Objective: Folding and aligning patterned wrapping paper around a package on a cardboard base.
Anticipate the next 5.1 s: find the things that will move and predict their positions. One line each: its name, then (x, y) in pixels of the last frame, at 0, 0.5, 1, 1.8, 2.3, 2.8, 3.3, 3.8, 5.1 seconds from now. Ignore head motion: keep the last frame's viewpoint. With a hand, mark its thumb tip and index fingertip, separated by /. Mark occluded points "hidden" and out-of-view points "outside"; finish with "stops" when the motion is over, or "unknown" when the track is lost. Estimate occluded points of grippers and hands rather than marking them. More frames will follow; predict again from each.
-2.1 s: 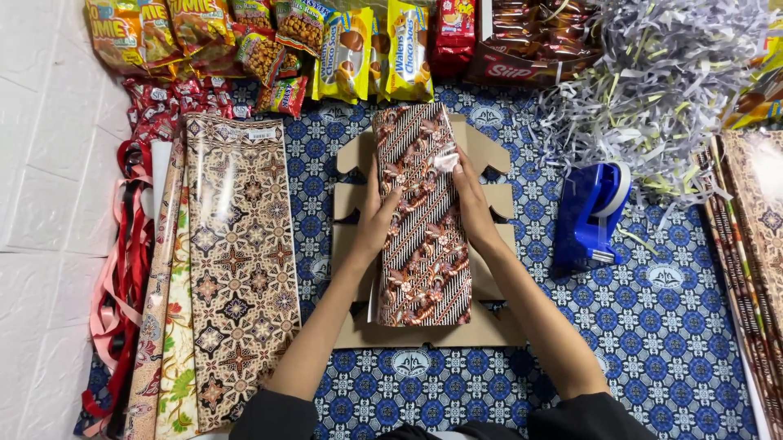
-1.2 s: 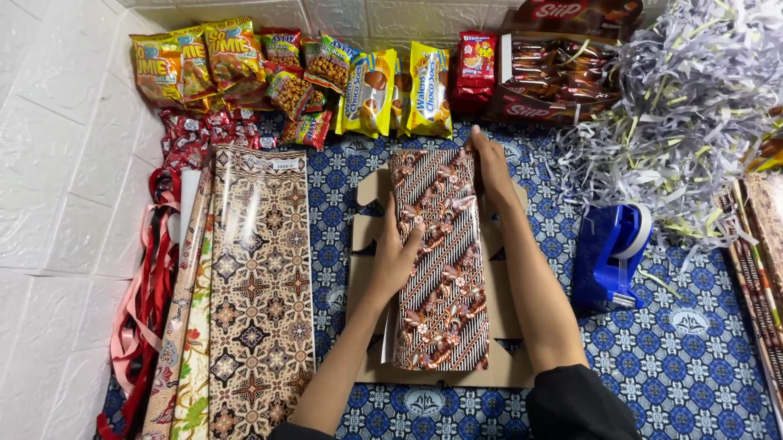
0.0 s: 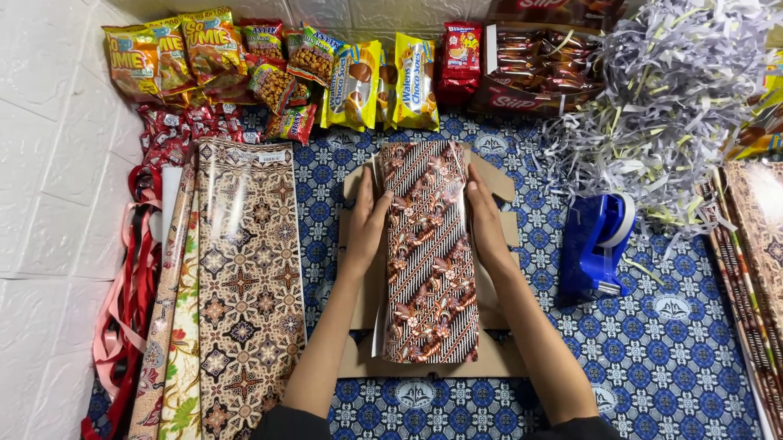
package wrapped in brown batik paper: (427, 247) (428, 244) (428, 243) (428, 226) (429, 228) (433, 226) stops
left hand: (394, 190)/(368, 166) (407, 195)/(389, 167) (395, 201)/(383, 169) (385, 243)/(382, 211) (373, 250)/(364, 219) (414, 301)/(394, 263) (370, 289)/(379, 269) (374, 292)/(383, 280) (409, 287)/(399, 314)
right hand: (471, 183)/(469, 164) (473, 187)/(465, 166) (463, 199)/(466, 166) (481, 233)/(475, 204) (497, 248)/(489, 216) (477, 305)/(475, 268) (497, 296)/(484, 258) (517, 284)/(487, 268) (469, 291)/(466, 309)

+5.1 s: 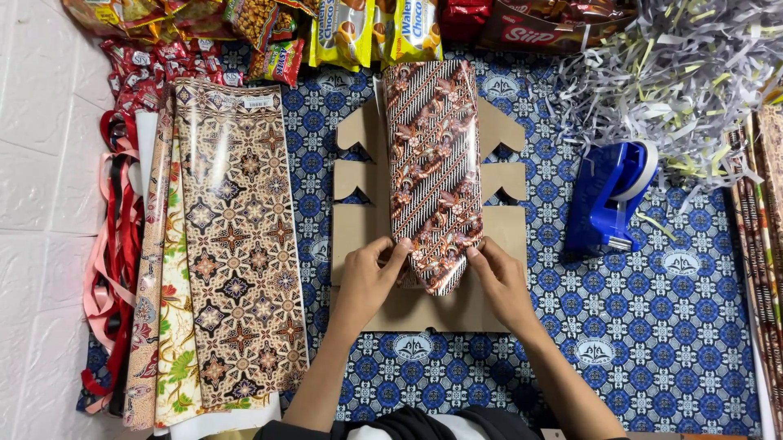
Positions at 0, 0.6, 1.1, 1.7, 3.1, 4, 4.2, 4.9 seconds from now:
left hand: (407, 243)/(396, 272) (408, 243)/(398, 274) (412, 251)/(403, 275) (413, 248)/(398, 275) (413, 250)/(413, 244) (414, 250)/(400, 252) (421, 252)/(389, 242) (412, 249)/(434, 242)
right hand: (471, 248)/(467, 267) (457, 257)/(444, 244) (457, 259)/(445, 249) (452, 254)/(451, 268) (443, 268)/(446, 269) (447, 256)/(458, 264) (446, 259)/(473, 259) (460, 246)/(437, 248)

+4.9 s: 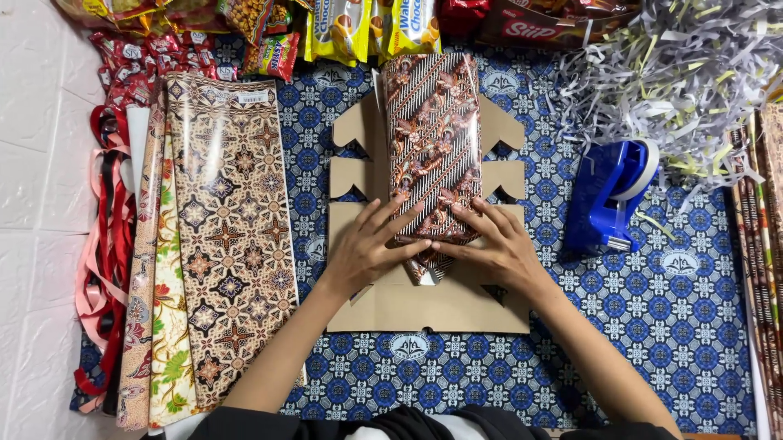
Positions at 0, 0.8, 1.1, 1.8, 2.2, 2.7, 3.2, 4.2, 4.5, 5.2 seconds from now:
left hand: (410, 248)/(431, 241) (400, 247)/(414, 245) (406, 256)/(409, 249) (409, 254)/(410, 247) (411, 258)/(405, 248) (415, 260)/(407, 245) (414, 258)/(412, 245) (396, 226)/(405, 241) (392, 222)/(409, 241) (397, 239)/(413, 239)
right hand: (458, 246)/(434, 248) (466, 246)/(440, 249) (463, 248)/(443, 248) (466, 250)/(444, 244) (451, 265)/(445, 246) (447, 263)/(447, 243) (440, 271)/(444, 245) (445, 252)/(450, 249) (456, 255)/(450, 251) (475, 226)/(436, 246)

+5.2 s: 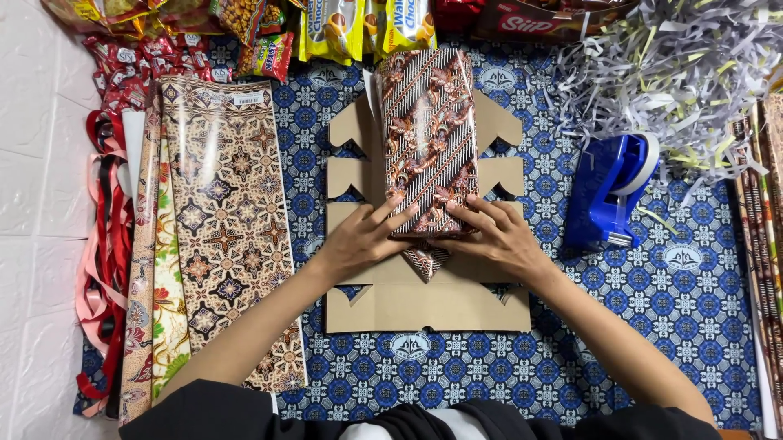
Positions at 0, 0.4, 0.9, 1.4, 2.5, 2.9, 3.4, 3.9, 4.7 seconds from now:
left hand: (395, 238)/(411, 238) (392, 245)/(406, 243) (411, 250)/(408, 245) (413, 240)/(410, 234) (412, 249)/(416, 240) (412, 232)/(422, 223) (419, 231)/(429, 218) (416, 233)/(425, 230) (414, 237)/(408, 235)
right hand: (474, 224)/(434, 244) (470, 227)/(437, 240) (442, 257)/(443, 242) (447, 244)/(447, 241) (456, 239)/(449, 240) (455, 237)/(452, 241) (452, 237)/(444, 242) (459, 236)/(444, 241) (453, 238)/(448, 241)

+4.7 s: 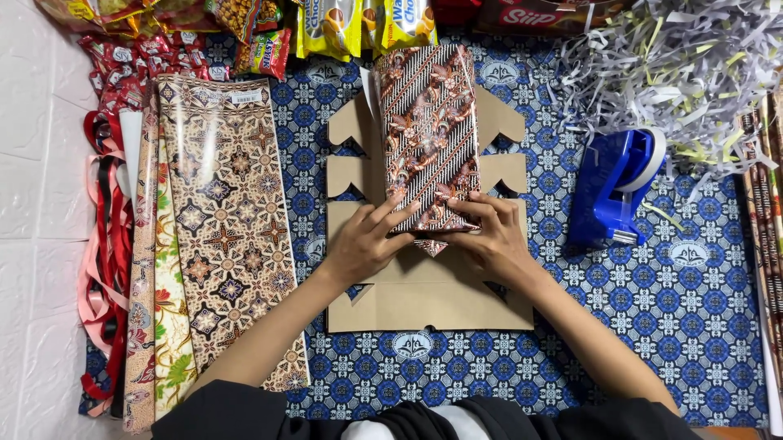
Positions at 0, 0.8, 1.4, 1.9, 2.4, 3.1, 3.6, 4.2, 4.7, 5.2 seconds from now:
left hand: (416, 237)/(409, 235) (419, 242)/(412, 237) (416, 236)/(408, 235) (414, 235)/(417, 234) (416, 238)/(432, 231) (411, 237)/(430, 228) (398, 235)/(434, 226) (391, 242)/(433, 226) (394, 252)/(435, 225) (397, 255)/(436, 226)
right hand: (455, 238)/(450, 241) (441, 241)/(436, 240) (441, 241)/(432, 237) (440, 234)/(436, 240) (442, 234)/(433, 238) (446, 234)/(433, 230) (449, 225)/(438, 223) (518, 232)/(496, 231) (634, 220)/(622, 223) (643, 230)/(639, 250)

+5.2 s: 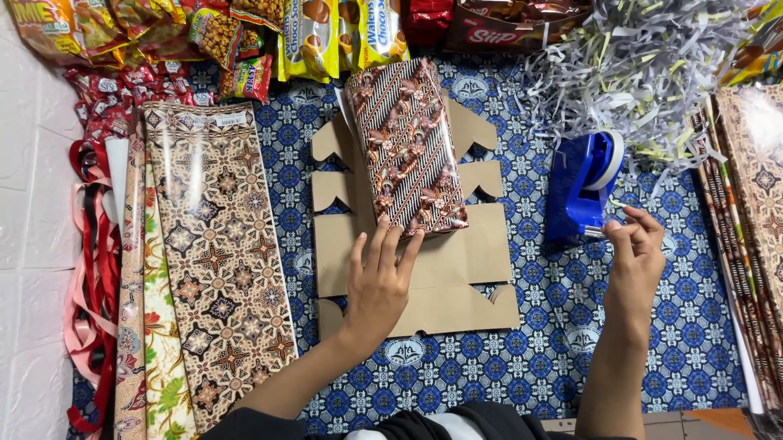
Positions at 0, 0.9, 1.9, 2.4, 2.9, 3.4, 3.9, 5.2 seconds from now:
package wrapped in brown batik paper: (407, 154) (405, 154) (402, 154) (401, 155) (399, 155) (401, 156) (401, 156) (410, 203)
piece of clear adhesive tape: (604, 214) (596, 263) hidden hidden hidden hidden hidden hidden
left hand: (385, 261)/(420, 230) (386, 254)/(416, 233) (394, 243)/(412, 232) (394, 244)/(412, 232) (393, 247)/(410, 237) (388, 248)/(414, 238) (368, 221)/(376, 192) (347, 219)/(341, 176)
right hand: (611, 222)/(609, 241) (602, 249)/(592, 263) (426, 237)/(425, 231) (423, 237)/(424, 225) (424, 235)/(433, 203) (425, 234)/(426, 226) (442, 221)/(449, 180) (435, 187)/(444, 148)

